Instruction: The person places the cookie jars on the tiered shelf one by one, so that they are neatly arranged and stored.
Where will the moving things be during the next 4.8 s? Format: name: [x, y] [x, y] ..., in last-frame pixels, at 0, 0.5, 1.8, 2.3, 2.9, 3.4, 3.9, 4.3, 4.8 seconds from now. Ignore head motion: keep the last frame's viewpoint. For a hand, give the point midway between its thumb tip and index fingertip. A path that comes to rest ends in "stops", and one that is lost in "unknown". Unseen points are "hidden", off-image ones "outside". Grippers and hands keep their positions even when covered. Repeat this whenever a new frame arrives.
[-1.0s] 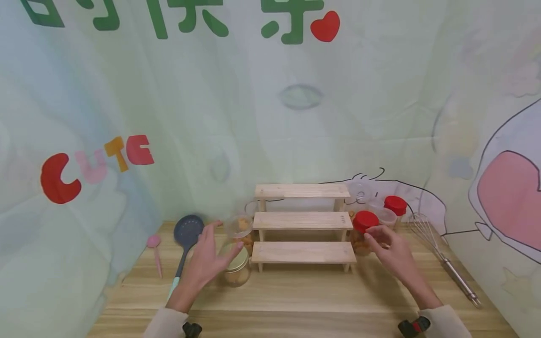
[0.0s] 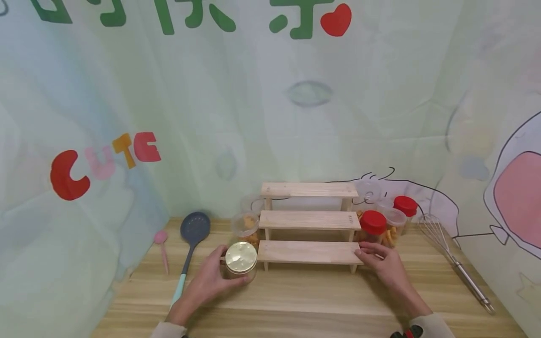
gold-lidded glass cookie jar: [241, 261] [248, 247] [316, 180] [329, 178] [336, 177] stops
left hand: [233, 260] [239, 248] [308, 181] [316, 180] [322, 180] [315, 182] [274, 200] [240, 208] [238, 222]

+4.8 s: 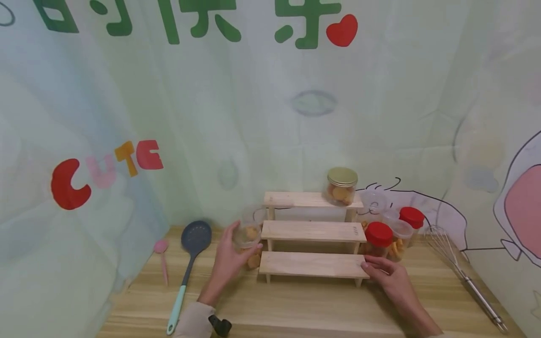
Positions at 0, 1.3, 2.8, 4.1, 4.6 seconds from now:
wide clear jar of flower-shaped cookies: [249, 245] [246, 236] [304, 182] [314, 180] [314, 180]
left hand: [240, 232] [240, 231] [297, 185] [287, 192] [241, 201]

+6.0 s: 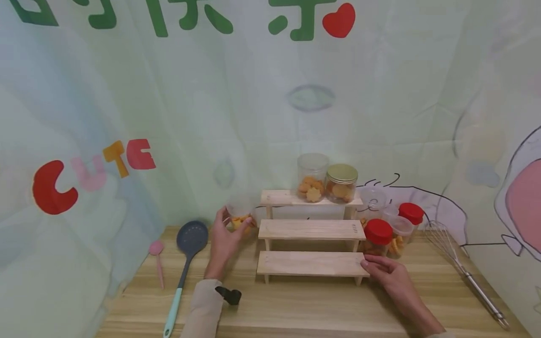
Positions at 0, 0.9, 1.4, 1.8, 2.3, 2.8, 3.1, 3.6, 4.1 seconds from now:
wide clear jar of yellow cookies: [241, 217] [256, 184] [278, 180] [281, 179] stops
left hand: [231, 211] [244, 178] [265, 173] [269, 187] [268, 191] [253, 215] [248, 231] [251, 250] [252, 251]
right hand: [351, 257] [350, 256] [350, 256] [351, 256] [351, 256] [350, 256] [359, 242] [366, 223] [364, 226]

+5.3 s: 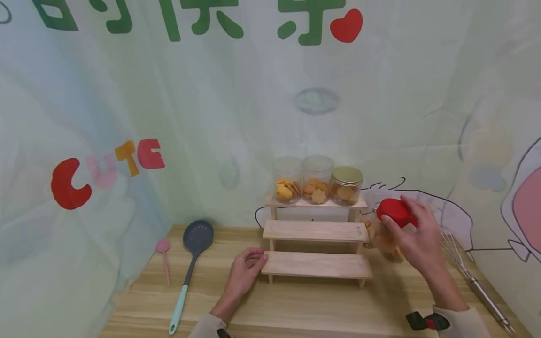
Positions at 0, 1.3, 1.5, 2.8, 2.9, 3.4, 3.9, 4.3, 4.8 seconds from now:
red-lidded cookie jar: [390, 223] [296, 212] stops
small clear-lidded cookie jar: [397, 249] [397, 249] [397, 249] [397, 249] [397, 249] [399, 240] [399, 240] [401, 232] [402, 220]
right hand: [378, 207] [285, 198] [285, 198] [391, 222] [398, 222] [389, 233] [387, 236] [389, 227] [385, 213]

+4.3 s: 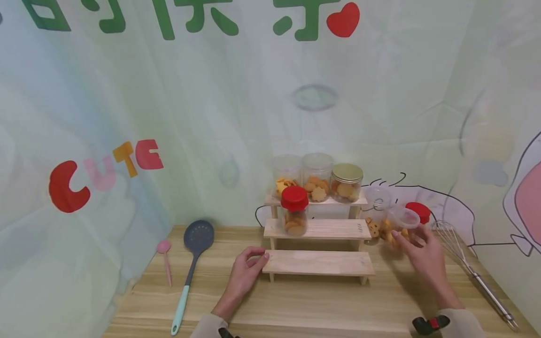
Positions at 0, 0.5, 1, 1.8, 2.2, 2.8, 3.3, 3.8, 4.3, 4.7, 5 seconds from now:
small clear-lidded cookie jar: [402, 229] [403, 217] [358, 211] [326, 210] [320, 209] stops
right hand: [390, 224] [386, 210] [346, 210] [315, 208] [311, 210] [360, 222] [406, 213] [408, 210] [404, 213] [407, 214] [405, 209]

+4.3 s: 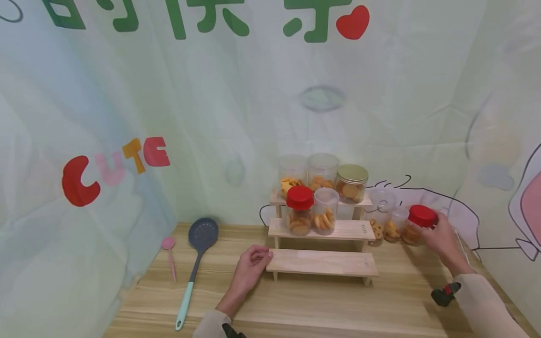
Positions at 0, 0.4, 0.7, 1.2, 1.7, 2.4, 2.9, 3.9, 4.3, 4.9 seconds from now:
red-lidded cookie jar: [418, 224] [419, 227] [421, 223] [401, 212] [366, 214] [348, 213] stops
right hand: [408, 215] [411, 216] [409, 211] [390, 201] [356, 203] [337, 202] [336, 203] [387, 211] stops

